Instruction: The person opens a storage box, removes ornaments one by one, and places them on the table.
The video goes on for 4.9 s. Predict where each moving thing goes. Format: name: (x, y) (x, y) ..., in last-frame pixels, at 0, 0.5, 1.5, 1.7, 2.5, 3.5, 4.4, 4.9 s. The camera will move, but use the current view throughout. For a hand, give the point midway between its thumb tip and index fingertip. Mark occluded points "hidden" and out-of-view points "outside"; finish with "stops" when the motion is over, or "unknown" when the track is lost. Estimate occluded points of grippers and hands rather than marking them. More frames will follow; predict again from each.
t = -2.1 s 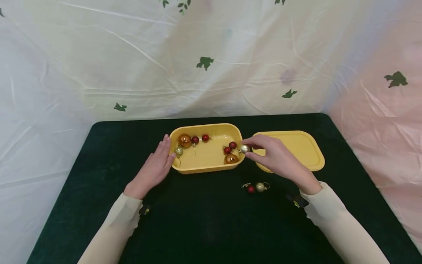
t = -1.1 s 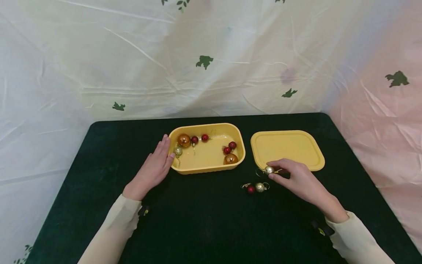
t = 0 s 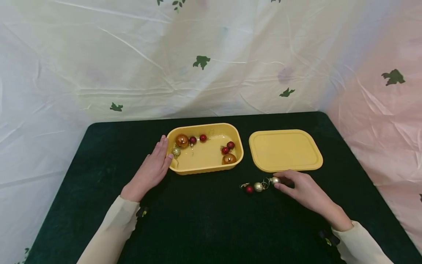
right hand: (275, 182) (273, 184) (277, 175) (277, 169) (250, 155) (199, 146) (181, 142) (178, 143)

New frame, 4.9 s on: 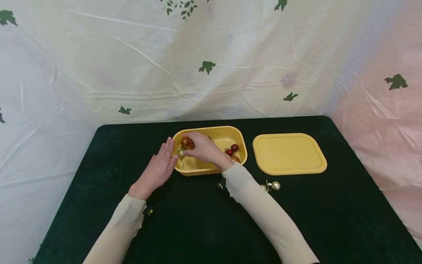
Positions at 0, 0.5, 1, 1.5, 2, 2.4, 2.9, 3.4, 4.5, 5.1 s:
large copper-gold ball ornament: (188, 144) (187, 145) (187, 146) (190, 144) (195, 141) (199, 141) (208, 144) (220, 147) (258, 156) (277, 166)
right hand: (184, 145) (183, 146) (184, 148) (188, 144) (194, 142) (197, 141) (207, 145) (220, 147) (259, 156) (277, 165)

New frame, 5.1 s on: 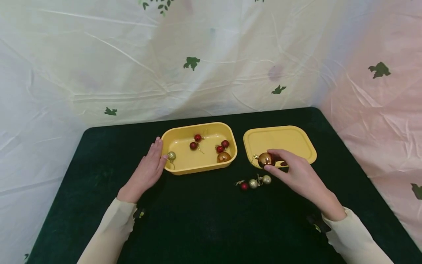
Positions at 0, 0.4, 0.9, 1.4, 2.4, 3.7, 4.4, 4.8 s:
large copper-gold ball ornament: (265, 160) (272, 165) (280, 171) (281, 175) stops
right hand: (265, 160) (273, 164) (280, 169) (281, 174) (283, 171) (239, 152) (196, 151) (183, 150)

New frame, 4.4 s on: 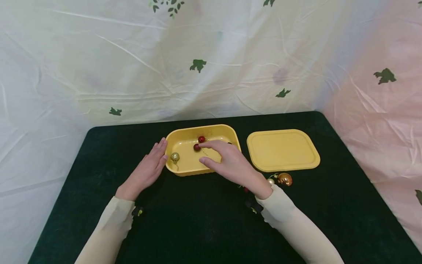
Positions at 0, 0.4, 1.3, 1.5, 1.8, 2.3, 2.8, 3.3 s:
right hand: (201, 153) (188, 151) (174, 152) (173, 153) (173, 153) (173, 155) (175, 156) unknown

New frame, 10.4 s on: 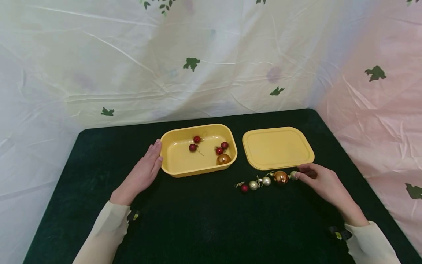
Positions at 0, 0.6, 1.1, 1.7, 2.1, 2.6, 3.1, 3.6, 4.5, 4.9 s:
right hand: (297, 170) (299, 161) (272, 157) (232, 149) (211, 148) (196, 145) (189, 147) (189, 145) (190, 149) (190, 145)

